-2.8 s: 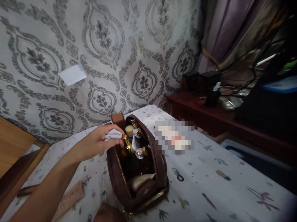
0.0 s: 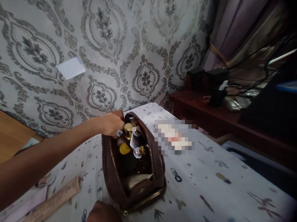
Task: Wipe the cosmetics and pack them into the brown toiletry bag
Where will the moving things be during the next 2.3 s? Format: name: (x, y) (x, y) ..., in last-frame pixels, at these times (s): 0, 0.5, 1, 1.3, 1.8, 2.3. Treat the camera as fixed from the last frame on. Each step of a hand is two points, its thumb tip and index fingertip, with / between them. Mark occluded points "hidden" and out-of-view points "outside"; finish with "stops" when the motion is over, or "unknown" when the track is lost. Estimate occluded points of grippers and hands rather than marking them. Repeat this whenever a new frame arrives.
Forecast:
white wipe: (119, 133) (121, 140) (119, 123) (112, 126) (122, 138) (132, 150)
small cream-yellow jar: hidden hidden hidden (118, 128) (131, 160) (132, 162)
left hand: (115, 136)/(116, 132) (121, 144)/(119, 139) (116, 126)/(119, 123) (115, 131)/(112, 127) (126, 163)/(122, 158) (128, 165)/(125, 157)

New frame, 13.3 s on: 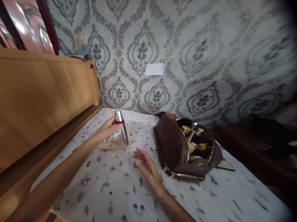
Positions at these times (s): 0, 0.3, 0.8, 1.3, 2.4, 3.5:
white wipe: (113, 137) (130, 151) hidden hidden hidden (133, 161)
silver bottle with red band: (122, 128) (141, 147) (137, 156) (135, 154) (137, 152) (134, 175)
left hand: (123, 126)/(124, 122) (135, 136)/(135, 134) (133, 127)/(132, 139) (128, 122)/(129, 131) (138, 136)/(137, 140) (147, 162)/(142, 154)
right hand: (136, 160)/(135, 151) (141, 159)/(139, 160) (138, 166)/(138, 171) (141, 165)/(136, 162) (139, 166)/(136, 166) (147, 159)/(142, 157)

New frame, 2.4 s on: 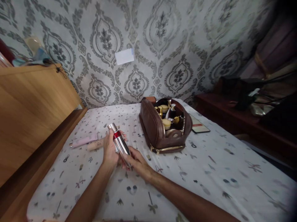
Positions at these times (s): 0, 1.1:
silver bottle with red band: (120, 142) (121, 163)
left hand: (114, 128)/(118, 132) (128, 148)/(127, 142)
right hand: (122, 154)/(122, 155) (127, 146)/(125, 145)

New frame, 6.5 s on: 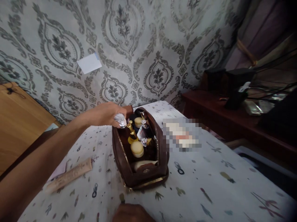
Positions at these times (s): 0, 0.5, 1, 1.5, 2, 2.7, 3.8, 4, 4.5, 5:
white wipe: (120, 120) (121, 128) (121, 124) (102, 117) (66, 158) (67, 173) (79, 184) (82, 187) (81, 194) (80, 187)
peach cosmetic tube: (71, 175) (71, 175) (71, 175) (71, 175) (71, 175) (63, 173) (69, 216) (73, 198) (75, 197) (73, 207)
left hand: (120, 125)/(124, 122) (118, 134)/(122, 131) (125, 130)/(123, 130) (111, 113)/(110, 116) (65, 148)/(69, 161) (73, 173)/(76, 166) (71, 163)/(87, 161) (68, 164)/(86, 157) (78, 167)/(92, 164) (77, 164)/(84, 155)

